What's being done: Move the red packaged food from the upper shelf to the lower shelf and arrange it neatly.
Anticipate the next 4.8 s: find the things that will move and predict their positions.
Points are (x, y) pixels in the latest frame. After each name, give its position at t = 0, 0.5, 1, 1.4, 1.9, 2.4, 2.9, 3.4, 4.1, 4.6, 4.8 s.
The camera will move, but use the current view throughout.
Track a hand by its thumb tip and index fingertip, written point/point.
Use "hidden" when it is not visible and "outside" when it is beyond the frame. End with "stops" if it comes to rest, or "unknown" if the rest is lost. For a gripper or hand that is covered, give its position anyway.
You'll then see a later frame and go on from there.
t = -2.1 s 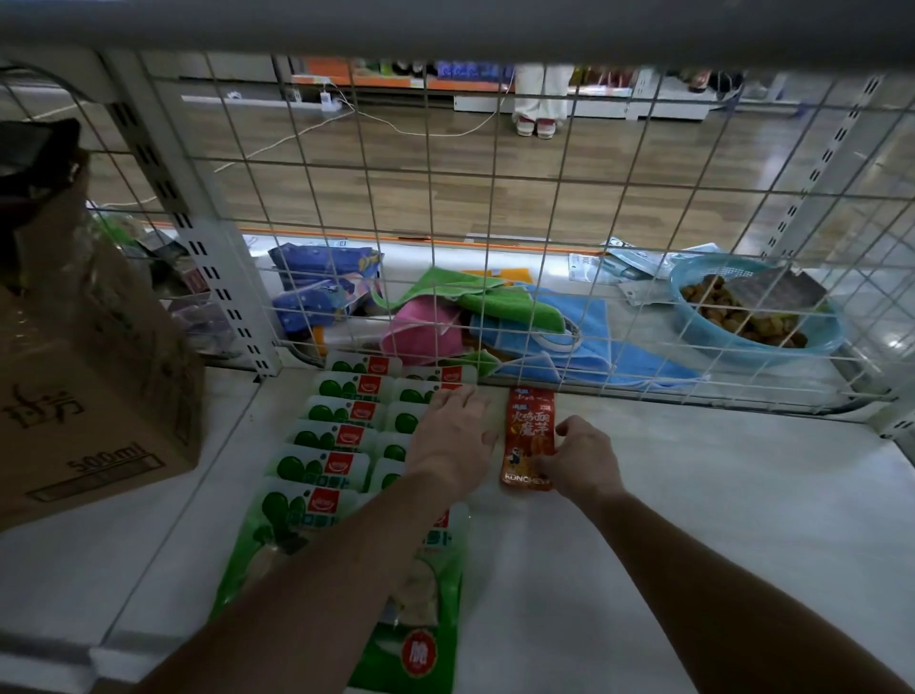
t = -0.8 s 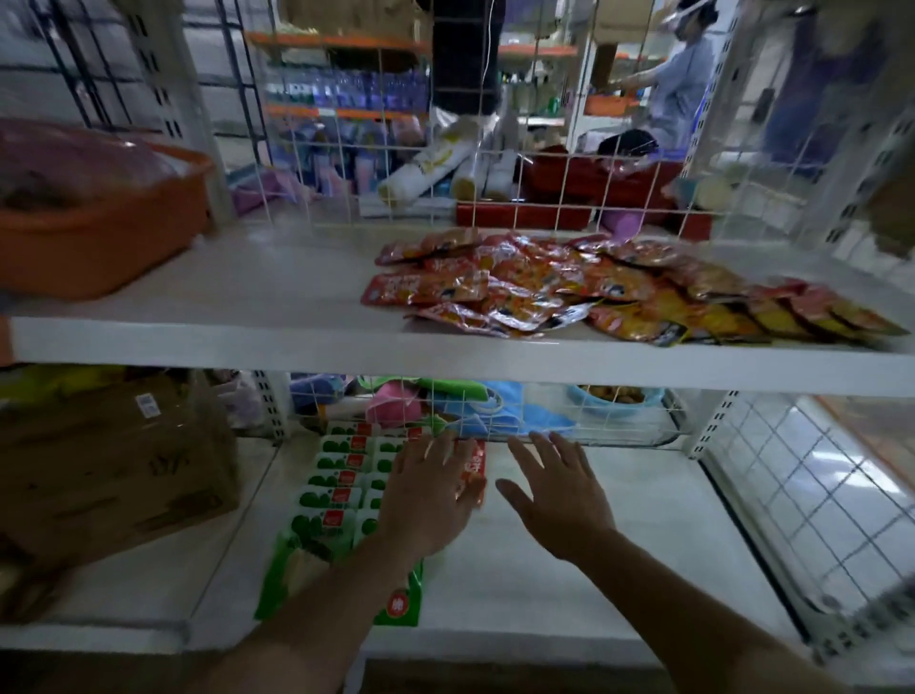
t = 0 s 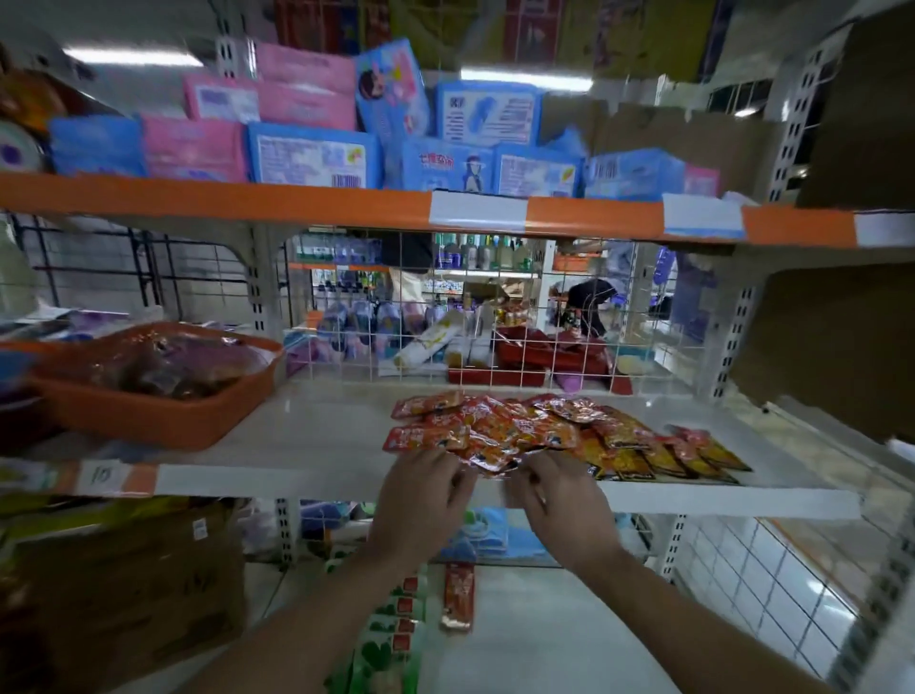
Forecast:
red konjac snack packet: (422, 436) (425, 436) (430, 436) (434, 415) (465, 421) (464, 411) (479, 447) (498, 556) (468, 603) (448, 587) (446, 585)
red konjac snack packet: hidden (482, 427) (480, 431) (486, 427) (511, 419) (515, 408) (539, 450) (555, 554) (515, 617) (485, 596) (477, 593)
left hand: (472, 466)/(455, 487) (421, 425)/(387, 439) (446, 448)/(381, 422) (437, 429)/(417, 396) (461, 422)/(455, 402) (459, 443)/(453, 395) (469, 481)/(467, 436) (482, 588)/(478, 532) (462, 643)/(453, 595) (443, 623)/(448, 569) (442, 621)/(447, 571)
right hand: (520, 471)/(521, 480) (473, 451)/(493, 426) (484, 453)/(498, 424) (493, 445)/(503, 426) (513, 437)/(515, 420) (515, 435)/(521, 417) (544, 490)/(544, 465) (565, 600)/(556, 556) (528, 649)/(523, 624) (490, 616)/(490, 599) (480, 611)/(480, 594)

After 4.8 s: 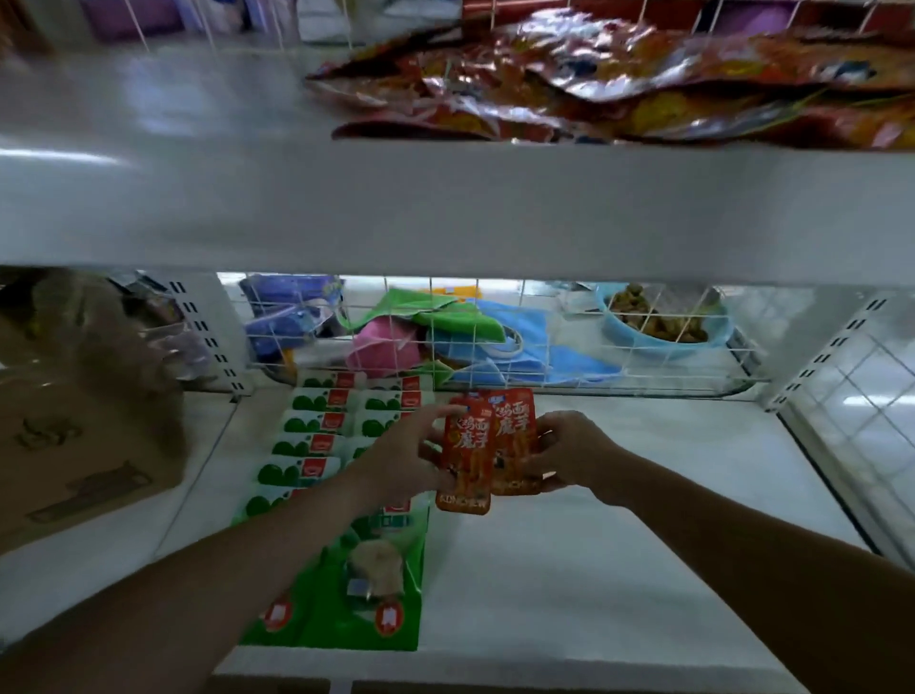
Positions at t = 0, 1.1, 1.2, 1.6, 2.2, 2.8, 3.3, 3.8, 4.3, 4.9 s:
red konjac snack packet: (466, 455) (490, 464) (485, 445) stops
red konjac snack packet: (512, 441) (551, 469) (544, 469) (486, 486) stops
left hand: (458, 485)/(465, 412) (476, 471)/(480, 419) (474, 469)/(479, 419) (457, 445)/(453, 411) (451, 455)/(448, 417) (484, 449)/(471, 413) (541, 459)/(519, 385) (698, 553)/(597, 391) outside/(710, 68) outside/(534, 82)
right hand: (518, 469)/(518, 443) (551, 492)/(559, 467) (544, 492)/(552, 467) (486, 497)/(493, 476) (481, 495)/(498, 470) (516, 476)/(540, 435) (599, 483)/(616, 397) (785, 529)/(762, 423) outside (860, 15)/outside

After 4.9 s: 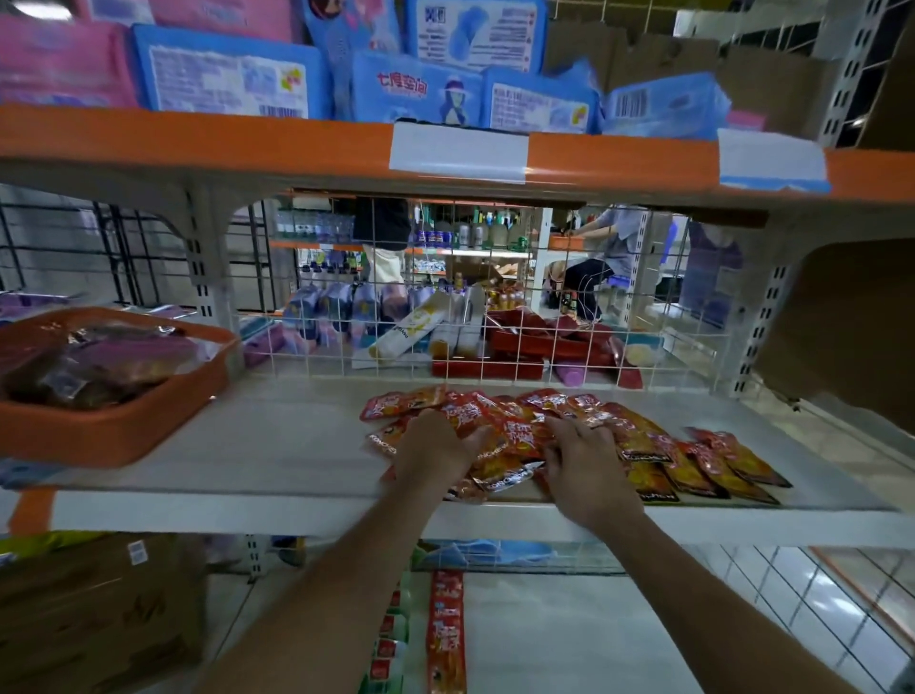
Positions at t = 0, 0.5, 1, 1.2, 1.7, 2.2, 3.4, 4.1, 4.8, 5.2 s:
red konjac snack packet: (465, 421) (475, 418) (473, 403) (470, 409) (476, 420) (483, 501) (436, 638) (449, 679) (449, 680) (446, 644)
red konjac snack packet: (520, 436) (525, 437) (526, 430) (533, 427) (558, 424) (560, 509) (487, 637) (486, 656) (485, 679) outside
left hand: (491, 425)/(452, 450) (483, 451)/(456, 411) (470, 443)/(463, 416) (477, 446)/(468, 412) (484, 457)/(474, 425) (476, 553)/(477, 503) (439, 678)/(425, 615) outside/(451, 632) (436, 687)/(442, 626) (430, 666)/(426, 616)
right hand: (550, 440)/(549, 410) (548, 445)/(547, 411) (550, 455)/(563, 402) (550, 447)/(564, 410) (559, 449)/(558, 414) (567, 559)/(558, 511) (502, 672)/(497, 640) (491, 676)/(493, 657) outside/(494, 678) outside/(464, 687)

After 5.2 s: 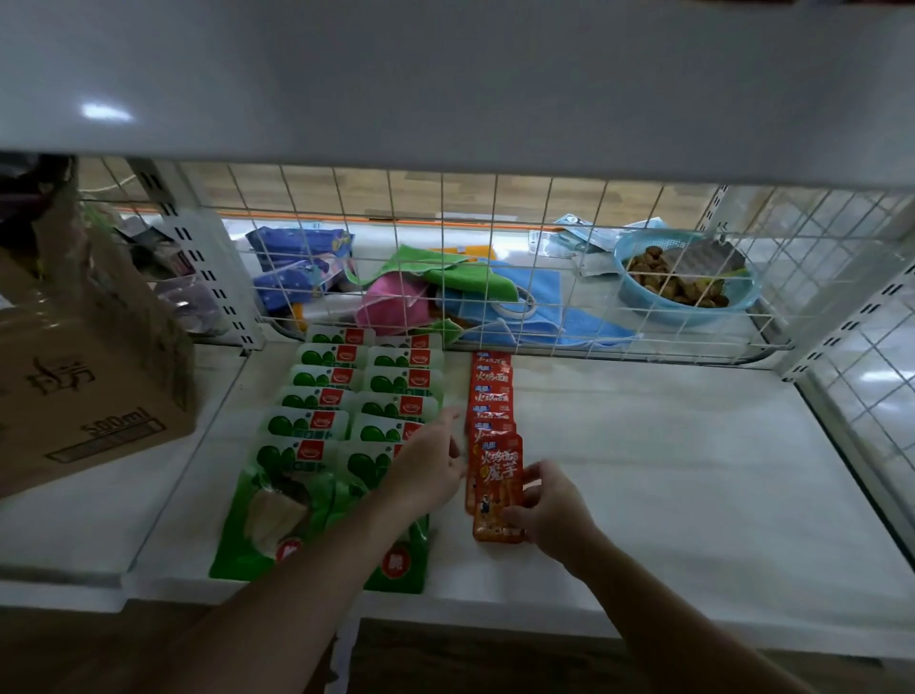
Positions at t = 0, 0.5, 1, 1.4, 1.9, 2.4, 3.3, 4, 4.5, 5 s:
red konjac snack packet: (499, 488) (488, 490) (491, 508) stops
red konjac snack packet: hidden hidden hidden (493, 59) (493, 59) (493, 59) outside outside outside outside
left hand: (470, 457)/(464, 401) (447, 473)/(444, 411) (471, 463)/(466, 415) (512, 454)/(489, 403) (602, 490)/(557, 364) unknown
right hand: (500, 504)/(515, 481) (490, 501)/(507, 476) (506, 495)/(534, 453) (567, 462)/(600, 405) (641, 481)/(662, 366) unknown

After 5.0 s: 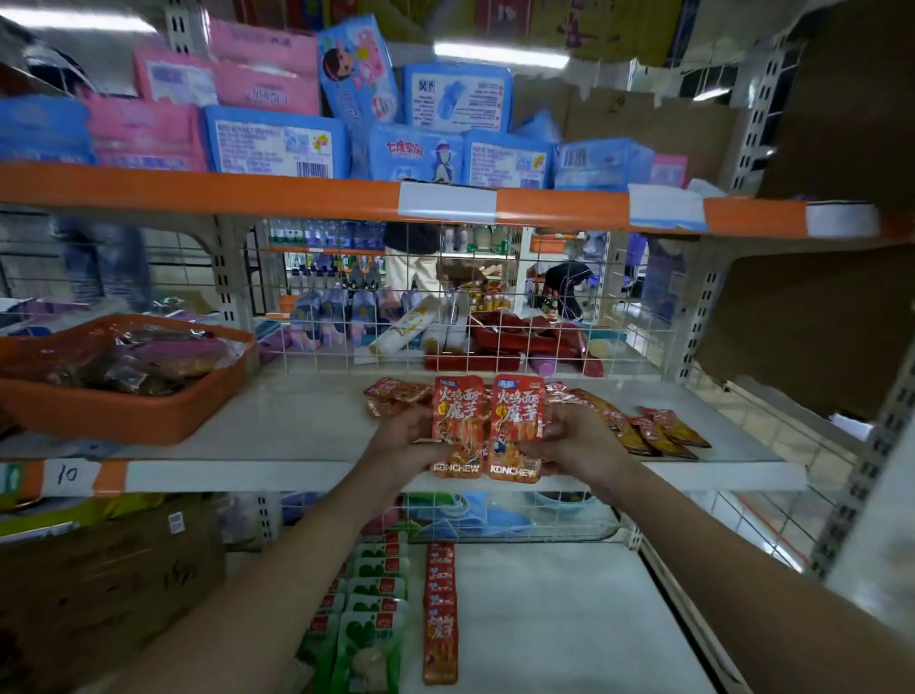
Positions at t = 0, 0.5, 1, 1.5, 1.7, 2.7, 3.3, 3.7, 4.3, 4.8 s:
red konjac snack packet: (459, 426) (462, 512) (442, 586) (427, 599) (427, 617) (441, 661) (438, 623) (438, 623) (438, 623) hidden
red konjac snack packet: (515, 428) (522, 519) (491, 587) (470, 597) (467, 589) (477, 636) (442, 670) (438, 673) stops
left hand: (453, 456)/(452, 422) (459, 541)/(457, 502) (439, 613)/(441, 573) (425, 614)/(418, 556) (428, 627)/(429, 578) (435, 668)/(440, 618) (420, 668)/(418, 620) (419, 673)/(417, 623) (426, 661)/(423, 623) (442, 589)/(435, 557)
right hand: (523, 454)/(523, 438) (531, 548)/(528, 512) (499, 609)/(499, 584) (479, 611)/(479, 595) (472, 603)/(473, 588) (482, 647)/(485, 634) (445, 679)/(450, 663) (443, 683)/(455, 668) (452, 680)/(465, 661) (472, 591)/(494, 559)

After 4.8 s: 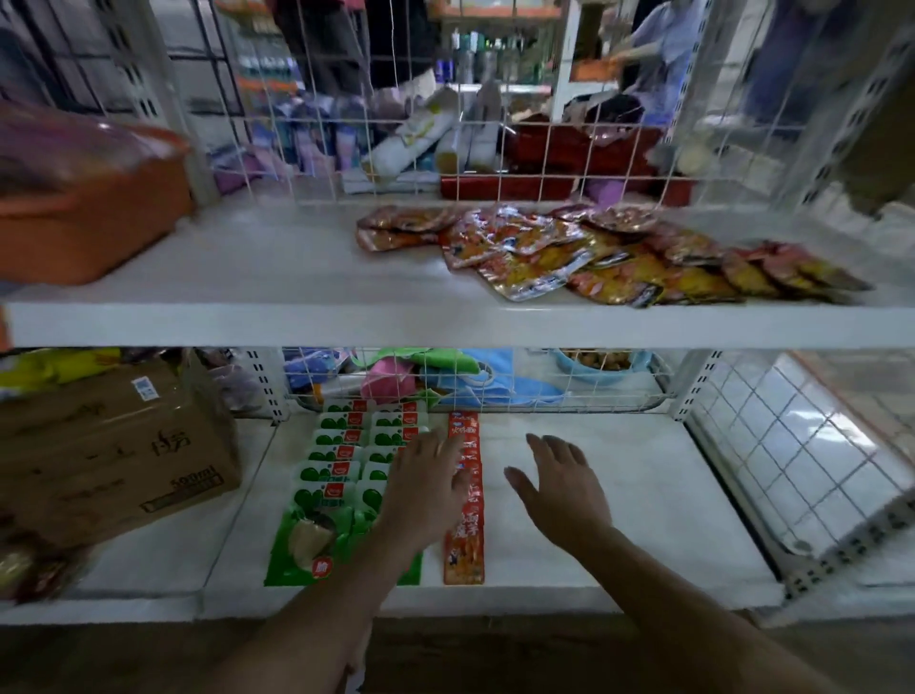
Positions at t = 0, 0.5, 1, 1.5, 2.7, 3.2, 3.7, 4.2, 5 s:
red konjac snack packet: hidden hidden (472, 216) (466, 219) (478, 197) (484, 188) (493, 189) (527, 271) (512, 465)
red konjac snack packet: hidden hidden (515, 223) (515, 223) (544, 219) (555, 204) (571, 200) (603, 288) (582, 467)
left hand: (469, 463)/(459, 427) (500, 435)/(478, 387) (513, 334)/(500, 290) (483, 238)/(455, 242) (480, 247)/(467, 194) (482, 249)/(474, 187) (490, 246)/(477, 190) (505, 340)/(500, 266) (513, 511)/(491, 443)
right hand: (505, 465)/(531, 430) (529, 443)/(552, 405) (556, 320)/(576, 284) (524, 227)/(537, 211) (558, 239)/(574, 197) (561, 224)/(567, 193) (567, 228)/(573, 198) (616, 342)/(619, 290) (586, 506)/(592, 465)

